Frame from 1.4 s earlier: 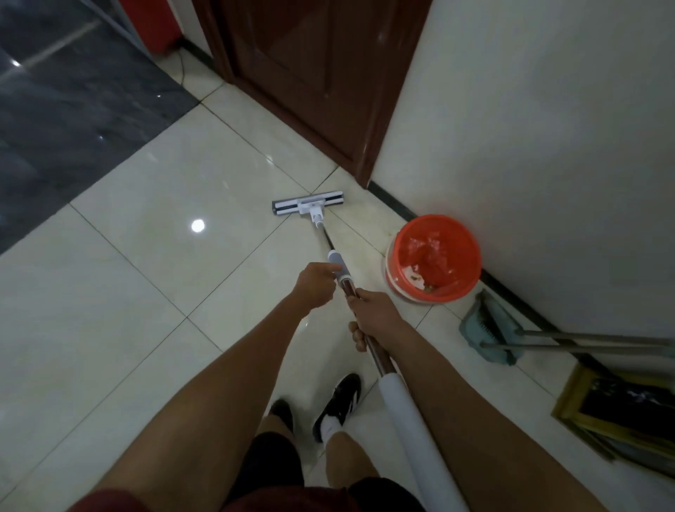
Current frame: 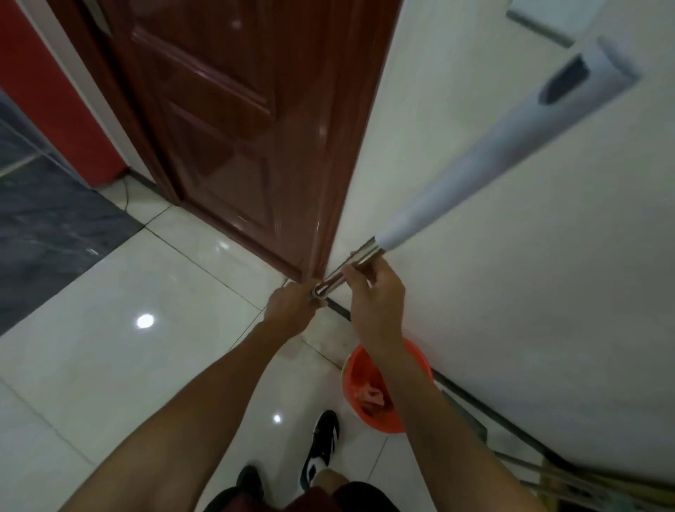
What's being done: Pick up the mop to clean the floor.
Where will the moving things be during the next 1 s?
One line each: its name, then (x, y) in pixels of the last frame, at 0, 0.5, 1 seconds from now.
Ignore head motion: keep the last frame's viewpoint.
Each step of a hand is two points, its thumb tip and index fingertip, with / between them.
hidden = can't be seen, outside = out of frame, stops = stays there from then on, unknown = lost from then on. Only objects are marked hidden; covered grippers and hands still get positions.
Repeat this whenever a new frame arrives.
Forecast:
mop with white grip and metal pole: (331, 283) (350, 234) (399, 216)
left hand: (324, 298)/(321, 287) (348, 260)/(341, 248) (389, 238)/(384, 230)
right hand: (348, 267)/(348, 261) (367, 206)/(360, 195) (421, 173)/(419, 170)

